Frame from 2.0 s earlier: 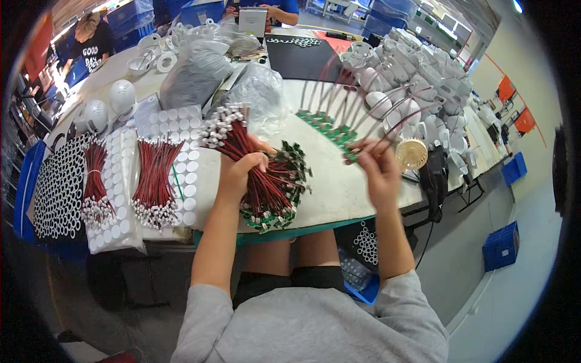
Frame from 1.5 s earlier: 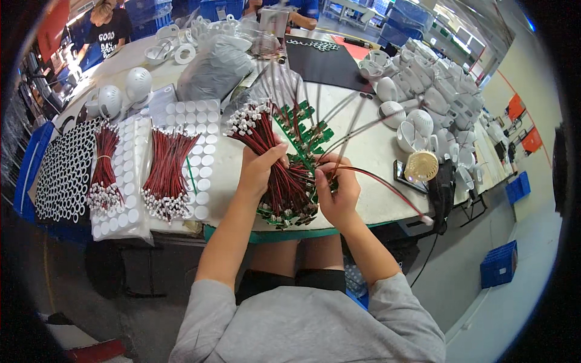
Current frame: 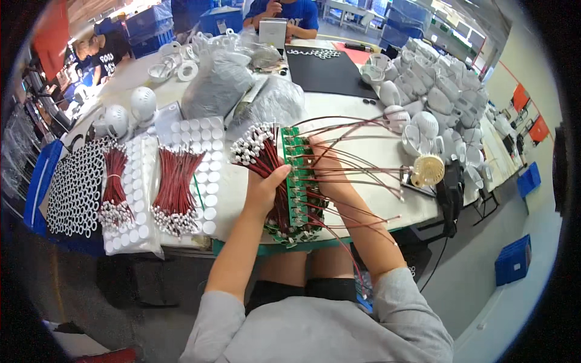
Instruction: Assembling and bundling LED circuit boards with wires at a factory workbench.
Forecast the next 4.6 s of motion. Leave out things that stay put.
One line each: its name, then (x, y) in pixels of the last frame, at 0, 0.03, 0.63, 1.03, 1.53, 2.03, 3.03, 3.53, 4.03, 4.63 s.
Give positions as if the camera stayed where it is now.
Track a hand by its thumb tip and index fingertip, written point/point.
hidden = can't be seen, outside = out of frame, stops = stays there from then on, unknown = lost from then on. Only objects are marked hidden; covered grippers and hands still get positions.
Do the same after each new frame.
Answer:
large bundle of red-wired green circuit boards: (277, 186) (276, 187) (274, 181) (278, 184) (283, 182) (279, 177) (281, 183) (284, 185) (285, 185) (289, 185)
green circuit board panel with red wires: (298, 180) (297, 179) (294, 171) (304, 176) (297, 184) (292, 171) (299, 196) (295, 201) (299, 201) (293, 202)
small circuit board piece with red wires: hidden hidden hidden hidden (346, 140) (368, 169) hidden hidden hidden hidden
left hand: (287, 167)/(279, 161) (287, 167)/(279, 161) (281, 163)/(281, 149) (289, 171)/(290, 149) (286, 163)/(282, 157) (280, 158)/(280, 156) (292, 166)/(291, 160) (292, 169)/(295, 169) (297, 172)/(296, 171) (290, 167)/(301, 172)
right hand: (313, 140)/(302, 145) (311, 140)/(299, 148) (307, 124)/(300, 138) (307, 129)/(302, 140) (348, 117)/(346, 139) (364, 167)/(373, 166) (311, 149)/(305, 156) (307, 154)/(295, 157) (311, 156)/(305, 167) (310, 164)/(305, 167)

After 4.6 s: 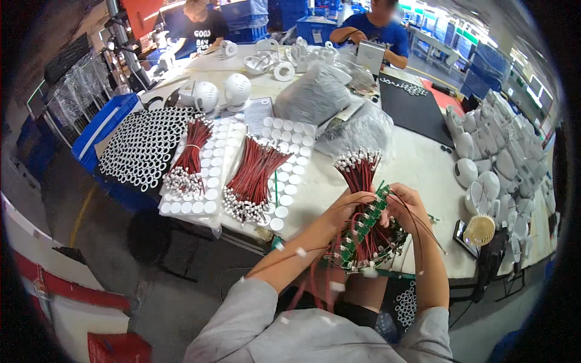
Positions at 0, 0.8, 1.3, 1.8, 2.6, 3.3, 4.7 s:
large bundle of red-wired green circuit boards: (365, 209) (371, 213) (372, 211) (367, 213) (371, 215) (378, 212) (364, 225)
green circuit board panel with red wires: (363, 225) (377, 233) (384, 223) (385, 221) (384, 229) (392, 224) (385, 224)
thin green circuit board edge strip: hidden (392, 199) (401, 187) (396, 191) (403, 193) (406, 190) (404, 196)
left hand: (371, 193)/(379, 200) (388, 206)/(382, 203) (385, 207)/(382, 201) (377, 208)/(376, 206) (385, 211)/(384, 206) (391, 208)/(393, 198) (370, 222)/(367, 219)
right hand: (390, 195)/(383, 197) (396, 213)/(393, 213) (409, 197)/(405, 200) (399, 203)/(393, 208) (400, 213)/(398, 215) (404, 210)/(401, 213) (406, 211)/(397, 212)

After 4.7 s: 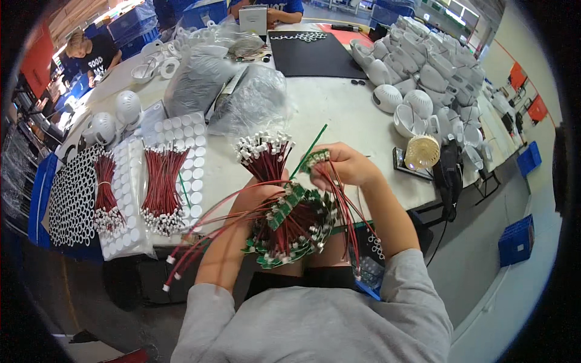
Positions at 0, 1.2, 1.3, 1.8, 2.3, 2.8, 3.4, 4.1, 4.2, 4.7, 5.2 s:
large bundle of red-wired green circuit boards: (277, 198) (297, 201) (300, 200) (291, 196) (293, 198) (294, 200) (294, 197) (296, 205) (296, 203) (300, 211) (306, 201)
green circuit board panel with red wires: (298, 189) (325, 199) (329, 198) (327, 200) (331, 194) (336, 193) (335, 191) (341, 196) (338, 194) (338, 198) (343, 193)
thin green circuit board edge strip: (310, 151) (341, 162) (346, 162) (345, 162) (349, 161) (354, 161) (357, 159) (361, 153) (360, 147) (357, 148) (359, 140)
left hand: (281, 193)/(279, 189) (317, 200)/(314, 177) (320, 200)/(316, 173) (303, 198)/(302, 187) (312, 196)/(309, 183) (313, 201)/(310, 182) (313, 199)/(311, 182) (316, 210)/(316, 195) (314, 209)/(312, 197) (320, 206)/(317, 198) (321, 190)/(318, 182)
right hand: (315, 168)/(306, 172) (330, 202)/(332, 205) (336, 205)/(337, 206) (334, 201)/(320, 197) (336, 200)/(328, 201) (336, 201)/(334, 202) (333, 198)/(332, 203) (338, 207)/(329, 202) (335, 204)/(324, 197) (333, 204)/(330, 202) (333, 200)/(331, 190)

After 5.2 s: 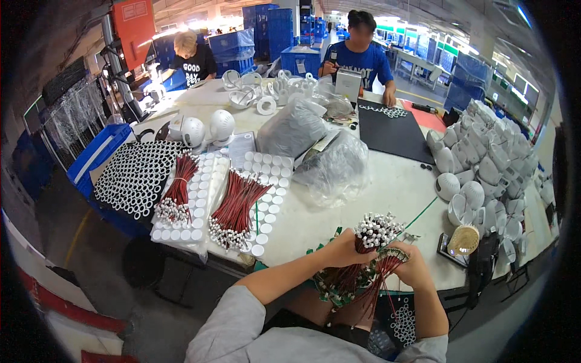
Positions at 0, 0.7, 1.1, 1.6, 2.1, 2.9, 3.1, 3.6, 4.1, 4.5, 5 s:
large bundle of red-wired green circuit boards: (359, 259) (356, 272) (351, 277) (347, 281) (350, 270) (359, 244) (359, 245) stops
green circuit board panel with red wires: (390, 260) (392, 271) (390, 273) (390, 274) (392, 260) (397, 246) (392, 253) (390, 253) (393, 253) (393, 256) (405, 247)
thin green circuit board edge strip: (416, 219) (405, 213) (401, 207) (395, 209) (399, 197) (396, 186) (385, 186) (388, 190) (389, 185) (386, 185) (381, 174)
left hand: (374, 253)/(374, 246) (368, 276)/(381, 259) (366, 282)/(379, 259) (364, 285)/(383, 263) (369, 267)/(363, 265) (378, 242)/(373, 240) (377, 244)/(372, 239) (378, 247)/(379, 236) (376, 251)/(379, 239) (373, 253)/(380, 242) (375, 246)/(375, 237)
right hand: (381, 264)/(382, 255) (388, 276)/(384, 267) (384, 279)/(380, 266) (380, 284)/(375, 271) (382, 269)/(379, 255) (396, 250)/(390, 241) (392, 262)/(384, 253) (386, 261)/(382, 252) (389, 261)/(387, 246) (393, 261)/(390, 243) (406, 257)/(400, 241)

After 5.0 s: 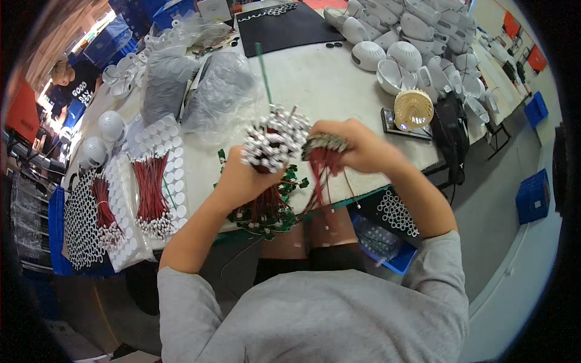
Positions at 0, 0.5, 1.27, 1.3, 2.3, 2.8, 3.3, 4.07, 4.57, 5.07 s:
large bundle of red-wired green circuit boards: (266, 177) (231, 152) (191, 147) (189, 149) (209, 176) (263, 159) (265, 162) (260, 178) (282, 166) (286, 169)
green circuit board panel with red wires: (325, 150) (339, 130) (337, 133) (337, 133) (341, 138) hidden hidden hidden hidden hidden
thin green circuit board edge strip: (264, 76) (215, 50) (298, 122) stops
left hand: (284, 164)/(280, 153) (249, 133)/(241, 134) (200, 122)/(197, 120) (193, 123)/(190, 120) (211, 154)/(210, 153) (274, 132)/(244, 118) (282, 154)/(239, 110) (277, 118)/(272, 87) (287, 202)/(278, 181) (263, 252)/(252, 226)
right hand: (333, 160)/(315, 145) (345, 128)/(336, 107) (348, 174)/(327, 172) (346, 174)/(326, 172) (328, 174)/(325, 166) (279, 131)/(272, 114) (264, 161)/(252, 143) (245, 155)/(244, 130) (263, 128)/(267, 124) (264, 127)/(268, 128)

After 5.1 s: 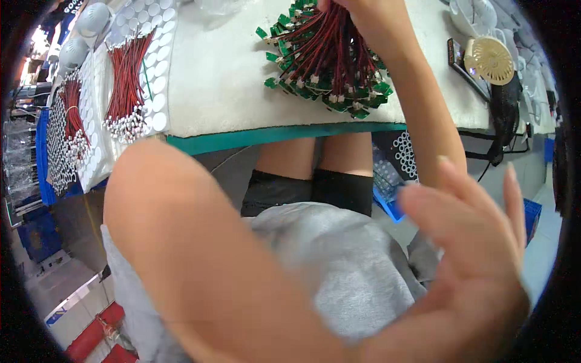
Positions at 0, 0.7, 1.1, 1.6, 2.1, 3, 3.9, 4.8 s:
large bundle of red-wired green circuit boards: (331, 45) (337, 21) (338, 24) (333, 22) (334, 28) (336, 25) (338, 29) (338, 23)
loose bunch of red wires with white plugs: (127, 83) (132, 86) (121, 93) (122, 90) (123, 85) (109, 97) stops
left hand: (268, 185)/(255, 134) (138, 75)/(117, 71) (126, 82)/(106, 73) (132, 70)/(131, 67) (134, 69)/(134, 67) (119, 50)/(120, 54) (366, 46)/outside (383, 4)/outside
right hand: outside outside outside outside outside outside/(324, 0) (328, 11)/(323, 4) (370, 29)/(383, 20)

